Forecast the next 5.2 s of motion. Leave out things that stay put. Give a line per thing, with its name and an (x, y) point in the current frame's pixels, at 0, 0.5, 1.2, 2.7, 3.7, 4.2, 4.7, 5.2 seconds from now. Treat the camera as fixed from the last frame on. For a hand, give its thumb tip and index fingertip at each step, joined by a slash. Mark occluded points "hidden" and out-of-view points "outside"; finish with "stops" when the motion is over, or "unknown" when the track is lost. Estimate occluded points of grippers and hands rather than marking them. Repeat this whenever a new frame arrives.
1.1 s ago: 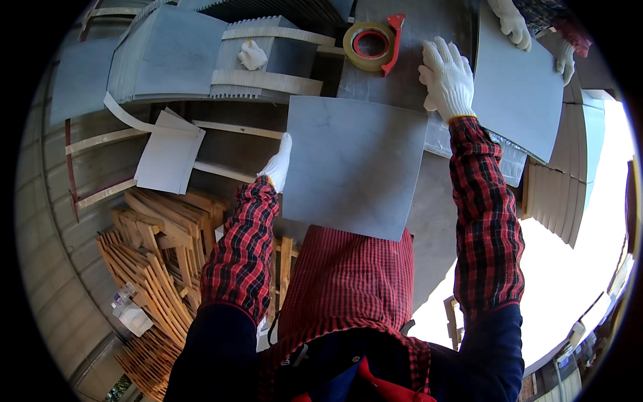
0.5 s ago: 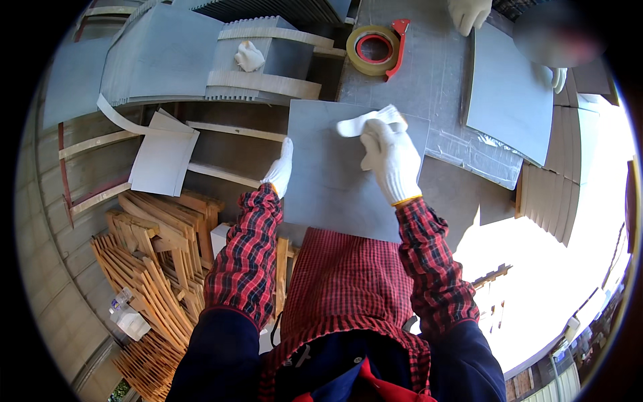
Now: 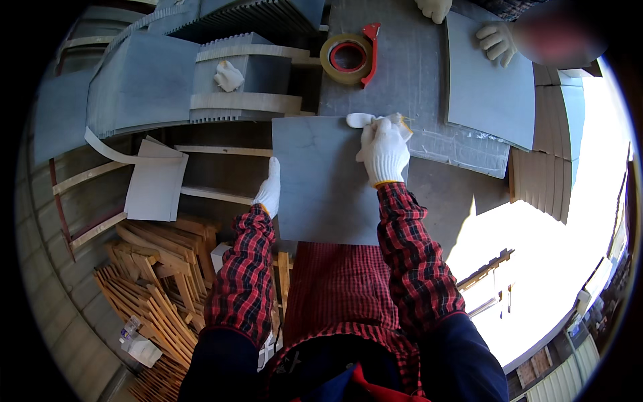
gray square tile: (338, 180) (342, 179) (343, 176) (495, 77) stops
loose white work glove: (382, 123) (421, 120) (407, 88) stops
left hand: (271, 159)/(289, 172) (275, 157)/(289, 170) (273, 162)/(287, 177) (444, 60)/(422, 48) (443, 116)/(435, 102) (325, 241)/(316, 232) (171, 160)/(158, 150) (136, 104)/(113, 97)
right hand: (370, 125)/(376, 129) (412, 123)/(419, 128) (413, 187)/(417, 182) (531, 120)/(531, 115) (518, 132)/(514, 140) (398, 171)/(389, 156) (282, 117)/(277, 104) (231, 90)/(236, 75)

